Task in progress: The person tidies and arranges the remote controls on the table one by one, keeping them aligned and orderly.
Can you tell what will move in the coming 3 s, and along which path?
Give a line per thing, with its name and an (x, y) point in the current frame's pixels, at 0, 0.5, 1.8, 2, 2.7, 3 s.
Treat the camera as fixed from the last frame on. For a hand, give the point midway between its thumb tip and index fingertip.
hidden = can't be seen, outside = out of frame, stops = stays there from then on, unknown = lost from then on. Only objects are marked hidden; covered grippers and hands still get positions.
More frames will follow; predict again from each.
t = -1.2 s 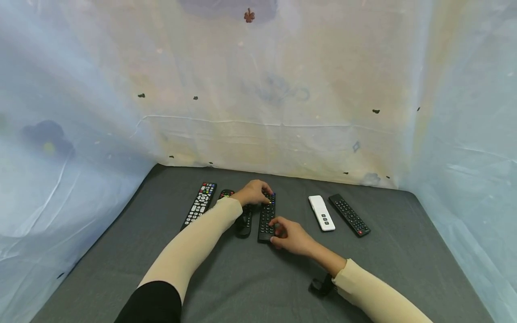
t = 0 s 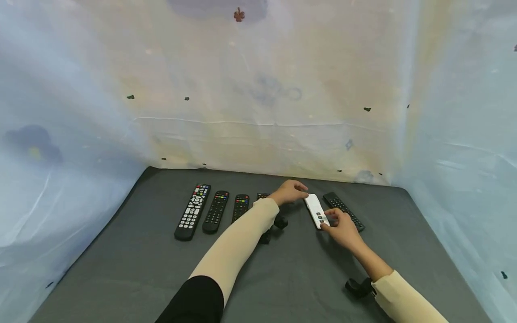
small white remote control: (317, 211) (317, 211) (318, 210) (317, 213) (310, 215) (308, 218)
left hand: (306, 193) (309, 197) (307, 199) (305, 201) (298, 209) (294, 217)

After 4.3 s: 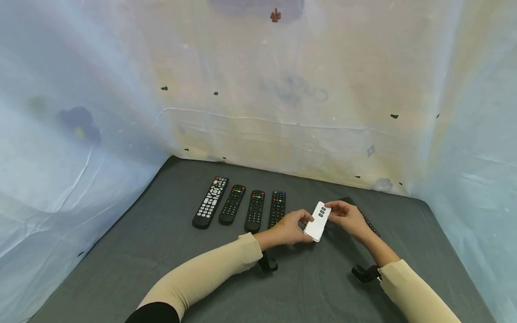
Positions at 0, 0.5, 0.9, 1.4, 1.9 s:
right hand: (324, 212) (316, 211) (313, 207) stops

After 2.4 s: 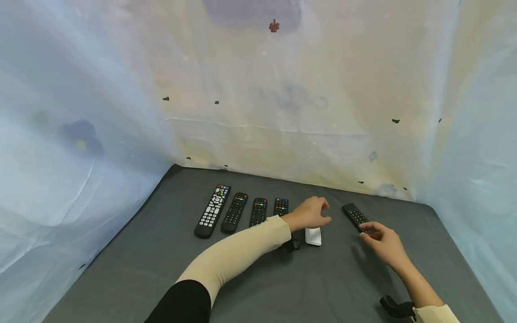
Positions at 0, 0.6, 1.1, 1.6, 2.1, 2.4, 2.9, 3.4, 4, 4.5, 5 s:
black remote with red button: (359, 221) (364, 224) (367, 225) (366, 226) (366, 225) (366, 226) (366, 223) (367, 218) (361, 217) (354, 216) (349, 217)
left hand: (327, 214) (349, 206) (352, 209) (352, 209) (351, 209) (351, 210) (349, 207) (351, 205) (345, 211) (340, 219) (339, 226)
right hand: (357, 230) (384, 239) (378, 240) (379, 242) (378, 243) (377, 243) (379, 241) (384, 234) (377, 225) (371, 218) (362, 209)

